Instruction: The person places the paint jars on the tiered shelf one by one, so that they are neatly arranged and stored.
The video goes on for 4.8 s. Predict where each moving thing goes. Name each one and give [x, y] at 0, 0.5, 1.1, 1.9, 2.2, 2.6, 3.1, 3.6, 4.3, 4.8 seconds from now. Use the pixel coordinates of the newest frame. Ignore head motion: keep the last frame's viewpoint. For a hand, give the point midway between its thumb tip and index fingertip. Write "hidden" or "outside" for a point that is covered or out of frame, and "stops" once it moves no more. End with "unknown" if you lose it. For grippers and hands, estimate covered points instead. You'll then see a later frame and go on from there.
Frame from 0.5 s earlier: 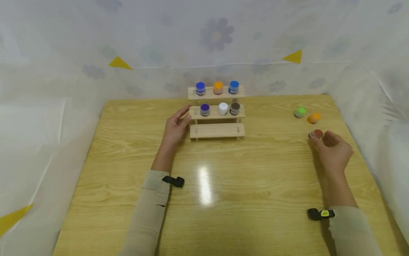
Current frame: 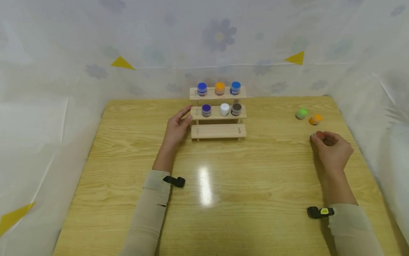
paint jar with reddish-brown lid: [318, 136] [301, 133] [262, 128] [213, 129] [207, 129] stops
right hand: [320, 133] [302, 132] [264, 126] [213, 128] [207, 127] [208, 127] [230, 128] [262, 127] [322, 126] [321, 118]

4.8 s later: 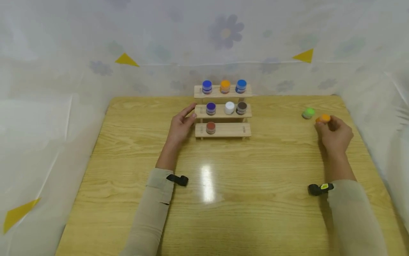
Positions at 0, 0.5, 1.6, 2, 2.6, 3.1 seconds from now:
orange paint jar: [323, 119] [322, 120] [267, 127] [245, 128] [227, 129] [226, 128]
right hand: [328, 118] [324, 118] [268, 128] [245, 129] [227, 129] [234, 129]

